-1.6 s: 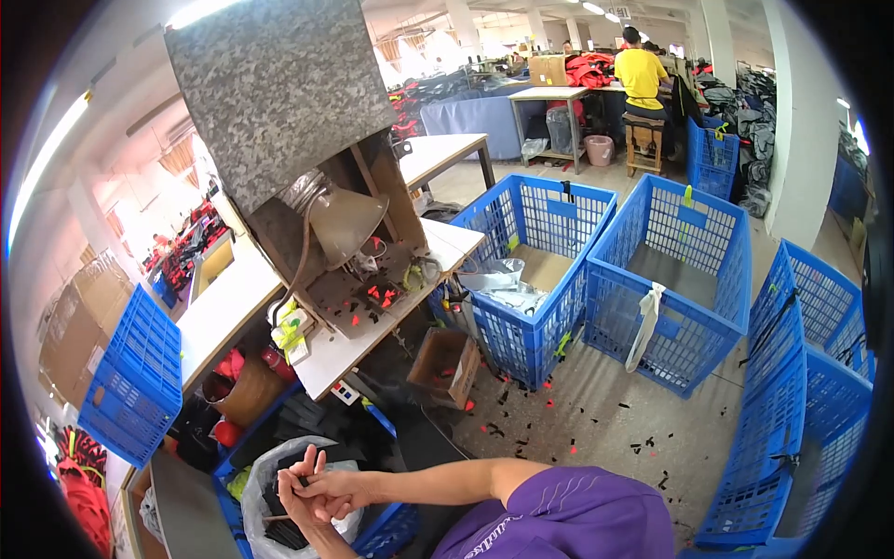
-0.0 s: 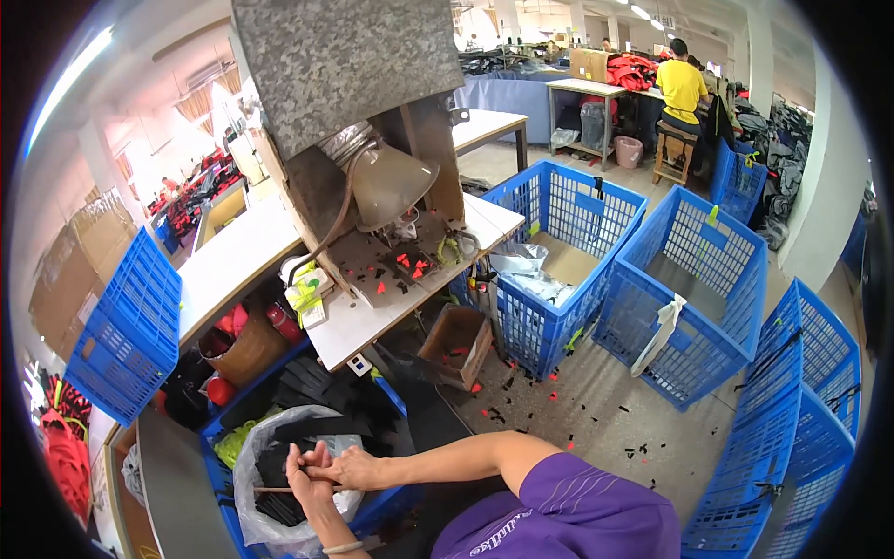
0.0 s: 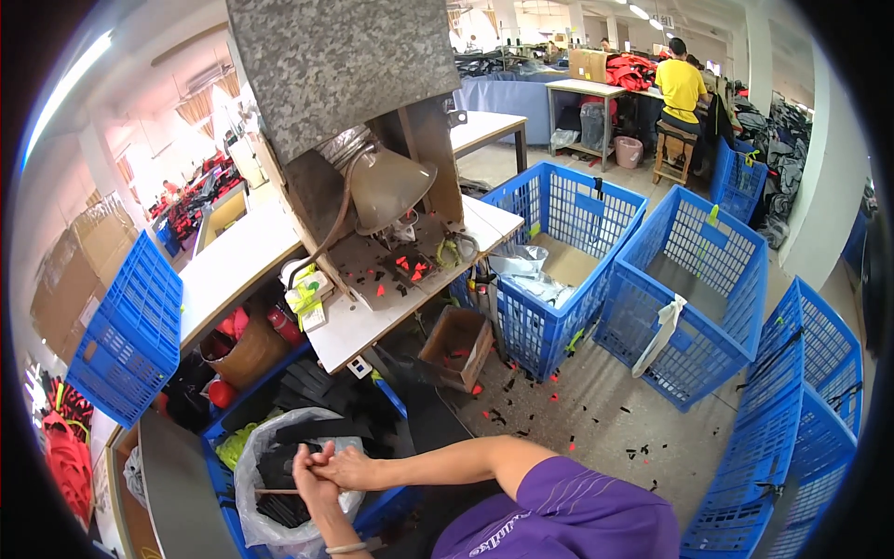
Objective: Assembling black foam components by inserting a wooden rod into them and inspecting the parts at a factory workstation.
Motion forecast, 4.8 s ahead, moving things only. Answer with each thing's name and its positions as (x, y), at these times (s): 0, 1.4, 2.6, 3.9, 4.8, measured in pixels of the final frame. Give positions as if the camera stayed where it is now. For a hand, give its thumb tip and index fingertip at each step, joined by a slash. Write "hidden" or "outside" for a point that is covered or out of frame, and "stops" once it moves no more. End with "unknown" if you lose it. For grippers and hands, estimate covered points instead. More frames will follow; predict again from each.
wooden rod: (286, 492) (293, 493) (317, 500) (302, 498) (308, 472)
short black sleeve: (313, 453) (297, 524) (267, 513) (274, 497) (314, 497)
left hand: (300, 448)/(308, 465) (276, 528)/(290, 520) (236, 496)/(259, 510) (262, 499)/(269, 505) (313, 491)/(311, 493)
right hand: (330, 481)/(311, 466) (346, 495)/(340, 489) (369, 479)/(360, 483) (354, 499)/(360, 509) (296, 474)/(301, 477)

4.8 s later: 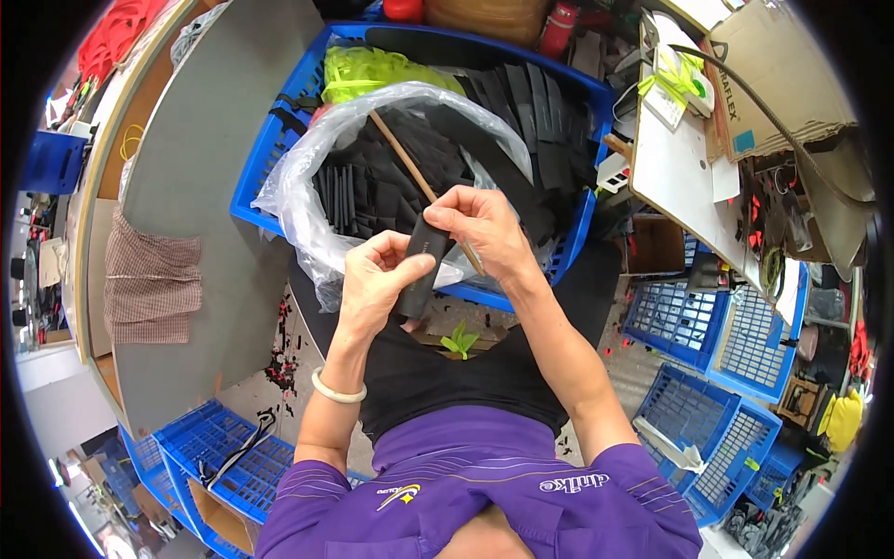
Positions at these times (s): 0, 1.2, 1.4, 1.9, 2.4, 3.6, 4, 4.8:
short black sleeve: (422, 266) (438, 236) (453, 224) (477, 237) (480, 282) (448, 272) (455, 261) (459, 248)
long black foam strip: hidden (497, 170) (504, 174) (547, 297) (524, 296) (496, 317) (483, 306) (479, 321)
left hand: (430, 259)/(421, 253) (446, 212)/(464, 216) (467, 204)/(482, 209) (501, 229)/(510, 224) (505, 276)/(515, 268) (458, 246)/(473, 258) (478, 247)/(481, 239) (505, 264)/(514, 252)
right hand: (432, 214)/(432, 218) (520, 211)/(525, 202) (514, 211)/(520, 207) (575, 326)/(584, 315) (515, 293)/(534, 282) (483, 313)/(485, 305) (474, 321)/(477, 302) (460, 331)/(460, 300)

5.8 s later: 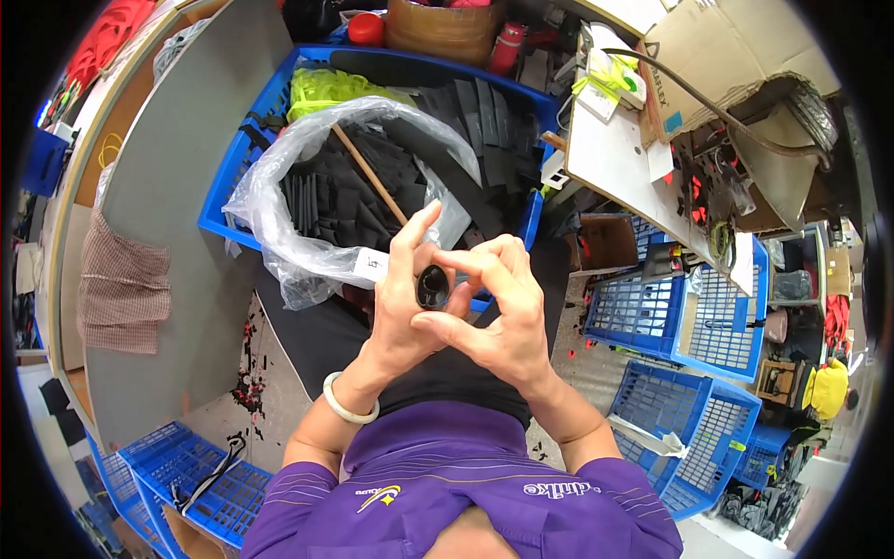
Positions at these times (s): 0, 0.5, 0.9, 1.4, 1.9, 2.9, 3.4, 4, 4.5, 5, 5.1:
short black sleeve: (433, 286) (416, 295) (438, 292) (405, 267) (380, 310) (426, 337) (437, 356) (457, 315) (465, 273) (471, 221) (483, 165)
long black foam strip: (434, 289) (416, 297) (354, 292) (330, 309) (404, 309) (430, 321) (460, 327) (465, 286) (465, 270) (463, 196) (482, 165)
left hand: (463, 289)/(430, 210) (454, 300)/(451, 281) (433, 293)/(428, 279) (405, 283)/(393, 270) (405, 293)/(379, 296) (463, 356)/(466, 351) (474, 366)/(482, 352) (457, 348)/(466, 370) (474, 304)/(475, 315) (471, 248)/(471, 251) (462, 256)/(461, 253)
right hand: (427, 322)/(452, 262) (453, 322)/(454, 298) (458, 300)/(458, 297) (448, 260)/(451, 263) (433, 324)/(431, 314) (438, 316)/(432, 307) (476, 384)/(438, 317) (465, 264)/(460, 262) (466, 225)/(466, 231) (472, 198)/(473, 184) (485, 152)/(489, 138)

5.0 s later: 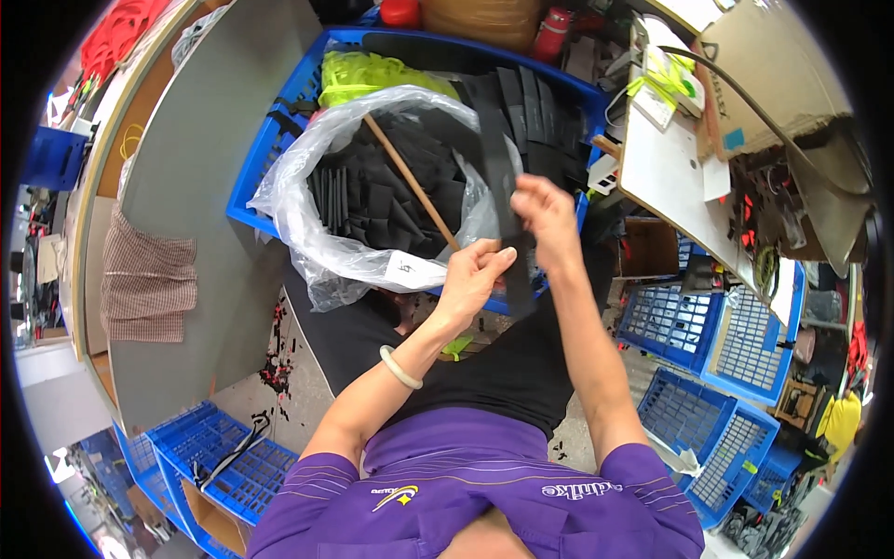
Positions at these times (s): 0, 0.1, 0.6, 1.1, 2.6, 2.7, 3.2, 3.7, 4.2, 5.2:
short black sleeve: (511, 224) (526, 161) hidden hidden hidden hidden hidden hidden hidden hidden
long black foam strip: (504, 196) (525, 161) hidden hidden hidden hidden hidden hidden hidden hidden
short black sleeve: hidden hidden hidden (405, 240) (438, 290) (458, 274) (466, 253) (474, 251) (472, 254) (477, 225)
left hand: (511, 255)/(510, 257) (500, 262)/(499, 258) (393, 210)/(380, 210) (375, 233)/(376, 236) (435, 264)/(438, 259) (440, 256)/(441, 237) (475, 266)/(456, 232) (462, 257)/(461, 252) (462, 243)/(465, 240) (462, 230)/(467, 226)
right hand: (514, 200)/(515, 183) (529, 147)/(533, 132) (452, 193)/(448, 189) (481, 236)/(470, 231) (467, 302)/(441, 294) (476, 283)/(456, 267) (491, 253)/(487, 242) (484, 251)/(484, 242) (477, 235)/(475, 243) (506, 240)/(515, 227)

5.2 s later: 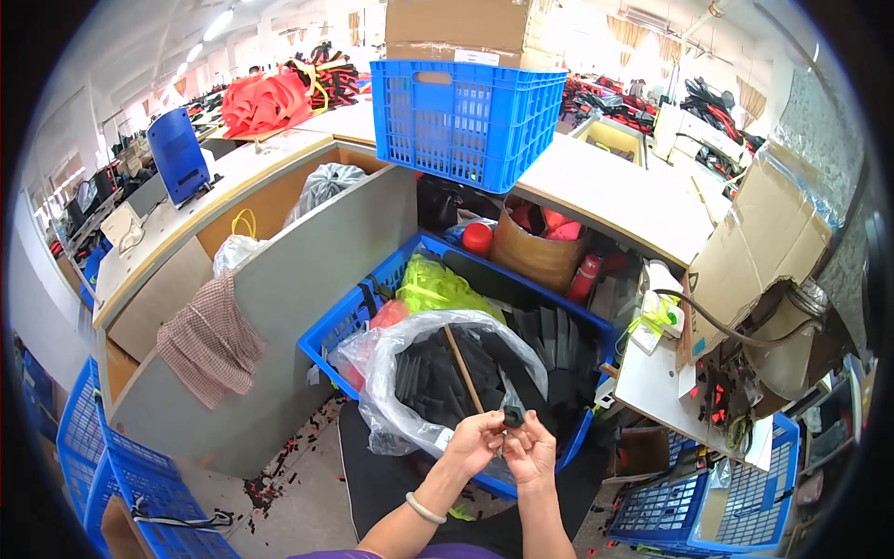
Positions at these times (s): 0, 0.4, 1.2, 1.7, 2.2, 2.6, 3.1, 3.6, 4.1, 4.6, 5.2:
short black sleeve: (513, 416) (506, 424) (513, 411) (505, 433) (524, 418) (516, 418) (513, 405) (513, 410) (526, 461) (525, 483) (527, 430)
left hand: (501, 418)/(505, 417) (503, 417)/(502, 425) (513, 411)/(507, 419) (497, 415)/(487, 434) (510, 406)/(505, 422) (508, 416)/(510, 416) (502, 404)/(504, 397) (506, 404)/(510, 399) (519, 444)/(531, 436) (526, 442)/(529, 454) (494, 423)/(499, 437)
right hand: (531, 427)/(538, 420) (515, 425)/(518, 414) (519, 424)/(526, 406) (523, 434)/(523, 425) (544, 427)/(539, 411) (520, 425)/(524, 415) (519, 413)/(526, 412) (528, 407)/(531, 414) (532, 469)/(531, 455) (538, 457)/(541, 468) (549, 452)/(558, 440)

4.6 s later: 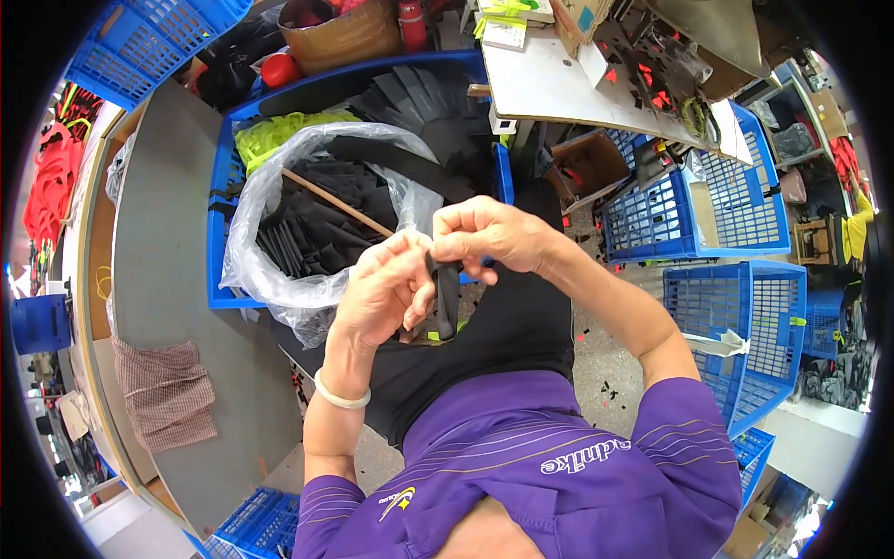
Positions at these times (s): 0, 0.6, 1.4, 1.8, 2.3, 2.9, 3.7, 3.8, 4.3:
short black sleeve: (444, 291) (406, 223) (390, 261) (396, 271) (400, 280) (360, 264) (388, 277) (382, 272) (393, 282)
left hand: (408, 242)/(425, 251) (369, 239)/(384, 251) (340, 224)/(362, 217) (327, 247)/(355, 259) (368, 225)/(382, 251) (378, 267)/(399, 290) (355, 241)/(376, 223) (345, 236)/(364, 217) (380, 234)/(403, 234)
right hand: (435, 251)/(454, 259) (451, 233)/(446, 213) (412, 274)/(409, 286) (419, 268)/(410, 304) (418, 288)/(410, 289) (388, 279)/(420, 347) (389, 272)/(378, 300) (412, 249)/(404, 287) (409, 293)/(402, 296)

